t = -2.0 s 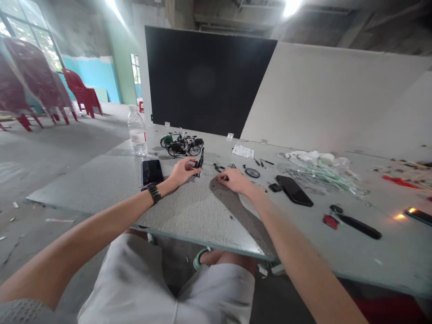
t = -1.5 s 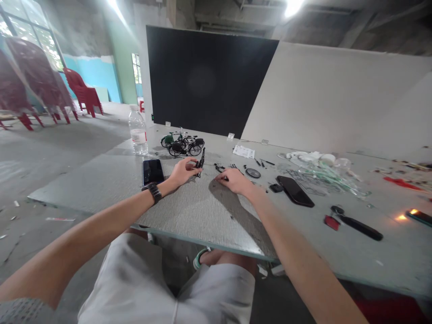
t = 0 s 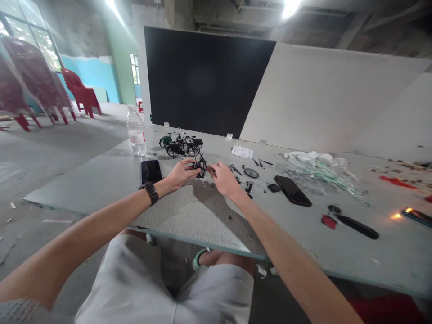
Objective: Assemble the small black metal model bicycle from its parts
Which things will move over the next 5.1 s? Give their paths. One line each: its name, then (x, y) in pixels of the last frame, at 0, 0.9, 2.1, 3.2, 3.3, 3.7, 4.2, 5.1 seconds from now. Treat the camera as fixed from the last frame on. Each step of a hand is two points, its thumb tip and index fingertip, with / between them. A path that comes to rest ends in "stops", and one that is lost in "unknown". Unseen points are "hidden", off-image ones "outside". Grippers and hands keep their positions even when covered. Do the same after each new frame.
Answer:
left hand: (201, 170)/(197, 163) (204, 172)/(198, 165) (203, 173)/(198, 166) (203, 171)/(198, 165) (203, 172)/(198, 165) (201, 168)/(199, 168) (205, 179)/(206, 173) (204, 179)/(205, 174)
right hand: (210, 170)/(206, 171) (211, 172)/(207, 175) (210, 173)/(207, 173) (213, 173)/(207, 168) (211, 173)/(207, 169) (209, 168)/(209, 162) (207, 167)/(200, 159) (205, 167)/(198, 164)

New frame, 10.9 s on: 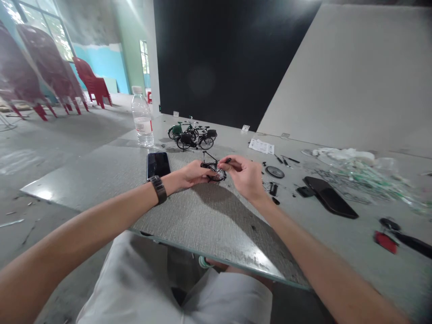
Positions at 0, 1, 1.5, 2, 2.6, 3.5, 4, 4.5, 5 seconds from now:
partly assembled black model bicycle: (213, 169) (221, 167) (221, 167) (218, 166) (217, 166) (217, 166) (214, 162) (219, 162) (214, 162)
small black screwdriver: (229, 162) (240, 168) (240, 168) (238, 169) (276, 166) (252, 167) (239, 168) (241, 164) (239, 163)
left hand: (220, 174)/(220, 171) (219, 163)/(224, 170) (218, 163)/(222, 169) (217, 160)/(214, 162) (219, 163)/(215, 163) (219, 163)/(215, 164) (217, 159)/(212, 156) (219, 159)/(214, 156) (223, 168)/(221, 166)
right hand: (220, 163)/(219, 165) (225, 169)/(225, 164) (225, 169)/(225, 164) (226, 172)/(223, 165) (260, 169)/(266, 167) (374, 212)/(377, 206) (228, 169)/(229, 160) (231, 161)/(230, 152) (230, 161)/(228, 154)

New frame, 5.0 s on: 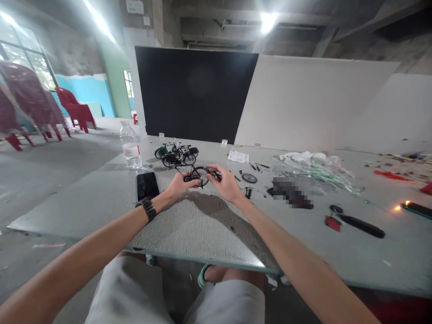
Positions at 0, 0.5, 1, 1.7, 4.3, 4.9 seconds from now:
small black screwdriver: (215, 175) (217, 174) (216, 175) (218, 175) hidden (269, 165)
black smartphone with reddish edge: (293, 193) (293, 193) (293, 193) (293, 193) hidden (286, 204)
left hand: (203, 180)/(201, 179) (201, 178)/(199, 177) (202, 180)/(195, 169) (202, 179)/(200, 175) (197, 172)/(202, 177) (198, 172)/(202, 178)

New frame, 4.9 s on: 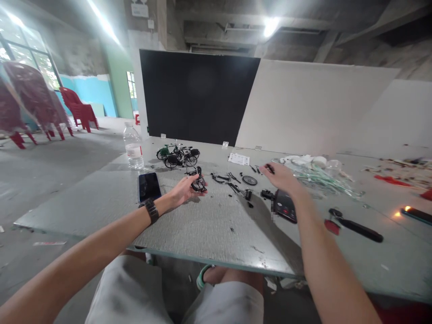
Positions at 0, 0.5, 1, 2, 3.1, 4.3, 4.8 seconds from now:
small black screwdriver: (269, 168) (217, 175) (218, 178) (217, 181) (214, 180) stops
right hand: (260, 168)/(263, 174) (212, 174)/(210, 176) (209, 177)/(208, 179) (206, 178)/(207, 180) (204, 176)/(201, 174) (206, 175)/(202, 170) (207, 176)/(202, 170)

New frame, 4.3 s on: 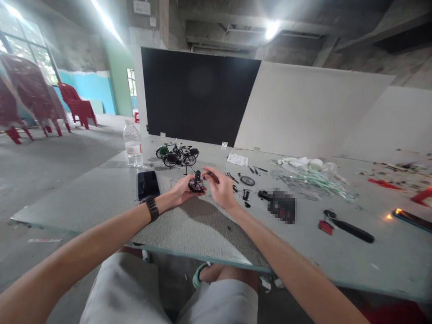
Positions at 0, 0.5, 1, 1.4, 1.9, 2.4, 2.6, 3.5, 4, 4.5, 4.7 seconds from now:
left hand: (196, 176)/(201, 178) (195, 177)/(200, 179) (196, 176)/(200, 179) (195, 176)/(200, 178) (195, 176)/(200, 178) (196, 176)/(200, 178) (197, 177)/(201, 179) (207, 186)/(203, 183) stops

